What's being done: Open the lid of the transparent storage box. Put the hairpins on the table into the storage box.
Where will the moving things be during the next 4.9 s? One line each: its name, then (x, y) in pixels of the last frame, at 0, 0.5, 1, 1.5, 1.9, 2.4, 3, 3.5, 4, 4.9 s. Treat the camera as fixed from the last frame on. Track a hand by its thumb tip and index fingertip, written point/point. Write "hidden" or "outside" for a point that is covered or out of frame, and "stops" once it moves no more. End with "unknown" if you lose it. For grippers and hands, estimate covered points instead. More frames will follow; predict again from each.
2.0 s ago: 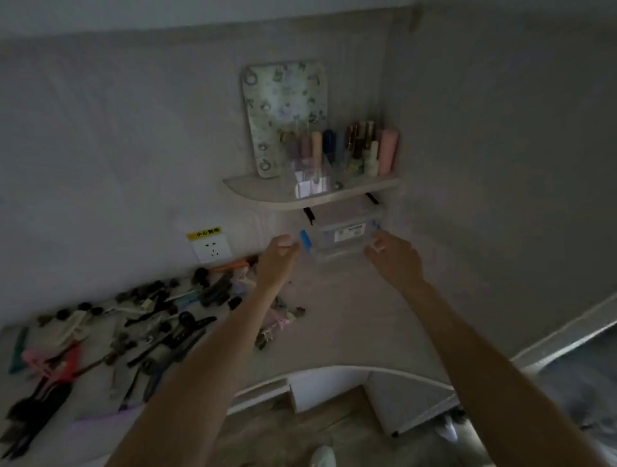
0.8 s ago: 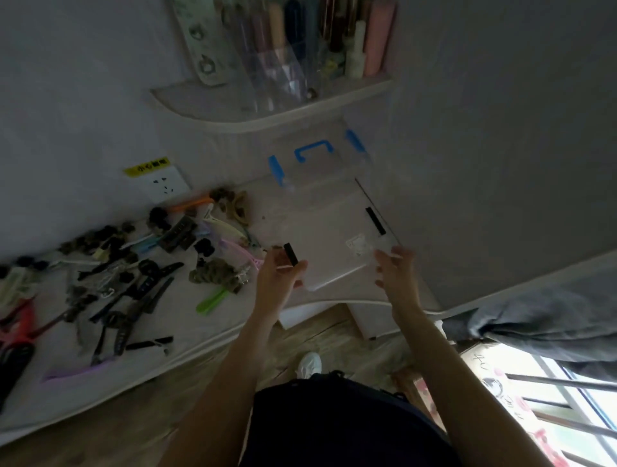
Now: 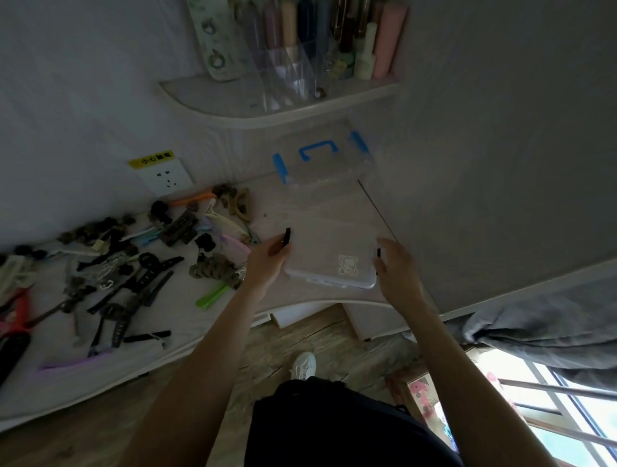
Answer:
clear box with black latches: (331, 258) (329, 255) (364, 248) stops
clear lid with sticker: (333, 250) (343, 232) (418, 219) (414, 232) stops
clear box with blue latches: (323, 164) (323, 164) (323, 164) (323, 164) (315, 164) (284, 198) (275, 196) (294, 182) (314, 183) (314, 183)
clear lid with blue handle: (319, 153) (319, 153) (319, 153) (319, 153) (315, 158) (284, 190) (284, 163) (355, 149) (368, 151) (368, 151)
long purple hair clip: (75, 363) (75, 363) (75, 363) (75, 363) (75, 363) (75, 363) (75, 363) (75, 363) (75, 363) (77, 284)
left hand: (290, 244)/(295, 239) (297, 254)/(287, 253) (346, 255)/(322, 231) (287, 183)/(268, 183) (287, 184)/(269, 169) (242, 203)/(234, 194) (232, 199)/(230, 194) (263, 192)/(249, 182) (225, 225)/(211, 218) (143, 289)/(98, 276)
right hand: (376, 258)/(375, 244) (344, 270)/(348, 263) (425, 247)/(419, 236) (345, 205)/(342, 177) (332, 200)/(329, 193) (339, 177)/(341, 173) (300, 193)/(296, 184) (367, 173)/(376, 153) (301, 232)/(292, 216) (155, 294)/(163, 240)

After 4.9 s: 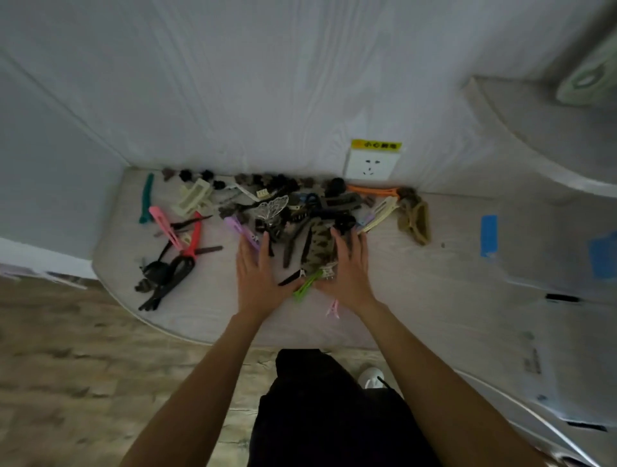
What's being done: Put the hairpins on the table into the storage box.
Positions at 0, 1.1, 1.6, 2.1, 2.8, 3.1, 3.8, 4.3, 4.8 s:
brown wavy claw clip: (318, 246) (332, 241) (322, 226) (479, 234) (494, 246) (506, 247) stops
tan claw clip: (415, 221) (387, 253) (422, 264) (580, 269) (561, 248) (520, 250) (512, 249) stops
dark rectangular claw clip: (341, 202) (341, 202) (341, 202) (341, 202) (341, 202) (341, 202) (341, 202) (348, 208) (355, 214)
left hand: (305, 273)/(265, 234) (331, 246)/(329, 221) (337, 226)/(328, 205) (521, 266)/(521, 228) (509, 241)/(500, 221) (491, 237)/(492, 210) (351, 233)/(348, 217) (276, 220)/(266, 193) (277, 219)/(267, 194)
right hand: (309, 280)/(335, 227) (380, 253)/(386, 244) (408, 265)/(418, 251) (574, 269)/(590, 252) (555, 246)/(570, 236) (525, 249)/(535, 234) (415, 243)/(406, 228) (336, 227)/(336, 194) (352, 224)/(357, 206)

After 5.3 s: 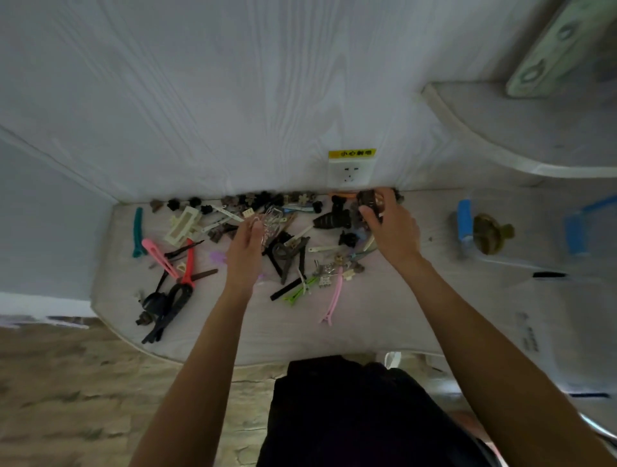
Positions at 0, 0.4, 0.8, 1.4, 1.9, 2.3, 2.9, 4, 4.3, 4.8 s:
silver butterfly claw clip: (273, 225) (365, 238) (525, 232) (501, 245) (484, 255) stops
dark rectangular claw clip: (370, 203) (440, 242) (559, 237) (530, 228) (471, 231) (471, 231) (471, 231) (471, 231) hidden hidden
gray-brown claw clip with ring: (288, 254) (288, 254) (288, 254) (288, 254) (288, 254) (288, 254) (282, 250) (450, 213) (471, 223) (456, 227)
long black claw clip: (333, 218) (333, 218) (333, 218) (333, 218) (333, 218) (333, 218) (333, 218) (535, 238) (528, 235) (457, 263)
left hand: (257, 222)/(263, 216) (355, 231)/(357, 226) (535, 223)/(523, 208) (516, 257)/(500, 245) (459, 271)/(462, 266) (341, 286)/(327, 264) (289, 257)/(268, 235) (457, 229)/(447, 191) (478, 227)/(481, 196) (426, 227)/(424, 207)
right hand: (365, 204)/(376, 191) (475, 232)/(456, 233) (608, 237)/(598, 232) (584, 224)/(585, 217) (513, 260)/(508, 250) (389, 277)/(375, 259) (338, 251)/(331, 233) (522, 243)/(557, 224) (538, 250)/(546, 226) (472, 254)/(457, 251)

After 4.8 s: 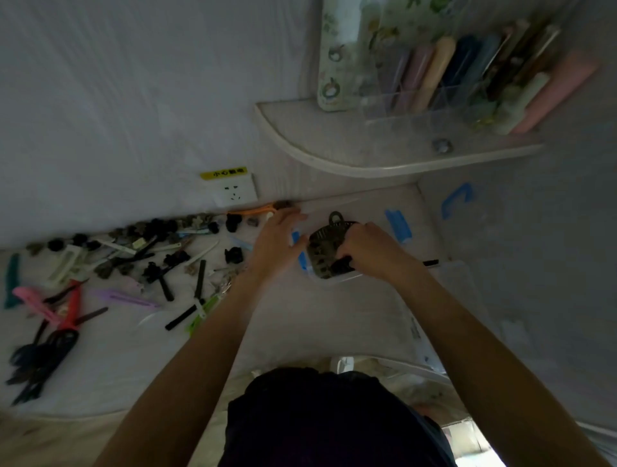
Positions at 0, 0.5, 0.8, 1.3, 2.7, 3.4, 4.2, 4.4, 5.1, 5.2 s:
black looped claw clip: (46, 363) (46, 363) (46, 363) (73, 340) (202, 262) (349, 246) (338, 245) (341, 256) (340, 262) (340, 262)
cream rectangular claw clip: (65, 264) (65, 264) (65, 264) (65, 264) (295, 253) (381, 214) (368, 210) (358, 229) (366, 229) (366, 229)
long red hair clip: (72, 306) (72, 306) (72, 306) (78, 291) (141, 301) stops
left hand: (306, 234)/(304, 216) (199, 256)/(201, 246) (67, 360)/(25, 339) (85, 351)/(61, 336) (210, 275)/(194, 245) (344, 253)/(339, 228) (328, 218)/(326, 222) (330, 241)/(330, 234) (315, 274)/(321, 270) (268, 272)/(277, 264)
right hand: (348, 253)/(339, 253) (251, 251)/(243, 247) (170, 333)/(142, 308) (80, 310)/(78, 308) (295, 249)/(297, 242) (378, 220)/(387, 194) (386, 214)/(385, 214) (370, 225)/(369, 227) (344, 240)/(344, 242) (299, 261)/(295, 255)

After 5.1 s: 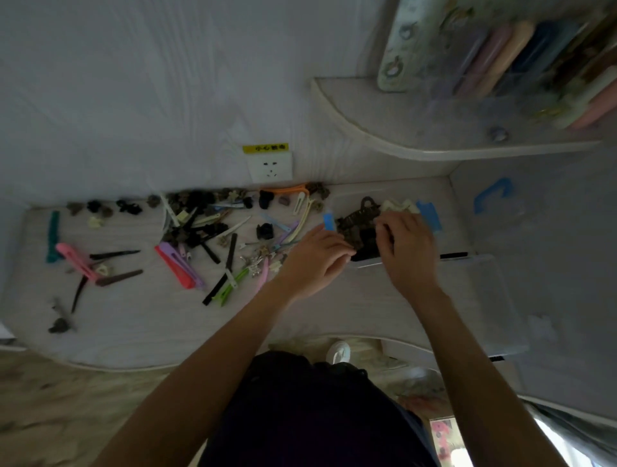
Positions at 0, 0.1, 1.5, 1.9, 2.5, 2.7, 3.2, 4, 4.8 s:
long red hair clip: (174, 268) (174, 268) (169, 275) (170, 268) (215, 265) (201, 272) (184, 273) (226, 249) (470, 288)
long purple hair clip: (180, 263) (180, 263) (181, 265) (184, 263) (226, 267) (211, 278) (194, 276) (238, 255) (466, 296)
long light pink hair clip: (263, 273) (264, 271) (273, 233) (222, 270) (249, 293) (252, 297) (239, 275) (328, 269) (404, 300)
long green hair clip: (231, 287) (231, 287) (231, 287) (231, 287) (245, 301) (247, 304) (232, 282) (302, 258) hidden
slim black hair clip: (215, 290) (215, 290) (215, 290) (215, 290) (217, 282) (199, 291) (194, 281) (246, 253) (323, 262)
left hand: (349, 255)/(353, 252) (304, 248)/(313, 241) (166, 285)/(164, 281) (154, 280)/(156, 271) (212, 287)/(197, 268) (191, 290)/(184, 285) (167, 288)/(163, 276) (224, 262)/(224, 244) (476, 302)/(475, 283)
right hand: (384, 223)/(381, 225) (339, 239)/(334, 234) (261, 250)/(271, 228) (227, 271)/(217, 266) (240, 289)/(232, 286) (241, 291)/(234, 288) (234, 274)/(230, 265) (296, 273)/(295, 259) (514, 333)/(513, 310)

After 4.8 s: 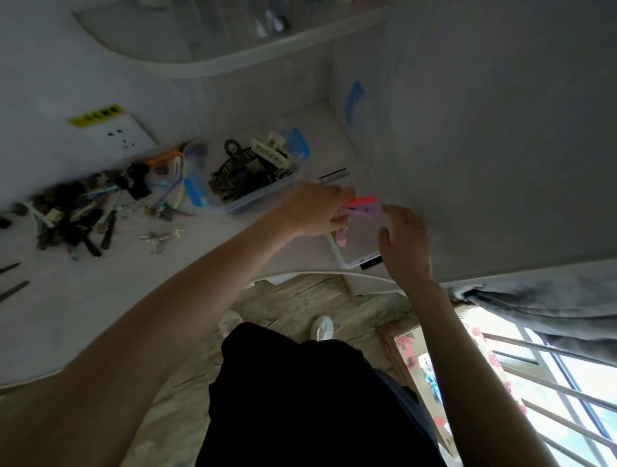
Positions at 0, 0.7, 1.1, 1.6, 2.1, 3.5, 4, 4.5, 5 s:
clear box with black latches: (359, 223) (332, 222) (287, 232) (270, 227) stops
long red hair clip: (359, 202) (285, 232) stops
long purple hair clip: (359, 211) (298, 226) stops
slim black hair clip: (220, 219) (287, 209) (287, 209) (287, 209) (287, 209) (287, 209) (287, 209) (287, 209) hidden
bunch of pale yellow and blue hair clips: (172, 200) (172, 200) (172, 200) (172, 200) (172, 200) (141, 204) (125, 224) (256, 221) hidden
small pink and white hair clips: hidden hidden hidden (75, 249) (75, 249) (75, 261) (65, 260) (153, 228) (274, 211)
left hand: (349, 211)/(348, 194) (321, 245)/(318, 241) (298, 267)/(308, 256) (149, 277)/(139, 265) (66, 309)/(66, 301) (70, 276)/(63, 269) (48, 268)/(47, 269) (146, 230)/(148, 245) (264, 222)/(265, 202)
right hand: (389, 230)/(387, 208) (379, 242)/(372, 215) (332, 205)/(325, 187) (223, 252)/(213, 244) (172, 218)/(171, 208) (151, 214)/(152, 203) (140, 226)/(135, 214) (275, 221)/(270, 213) (307, 226)/(300, 219)

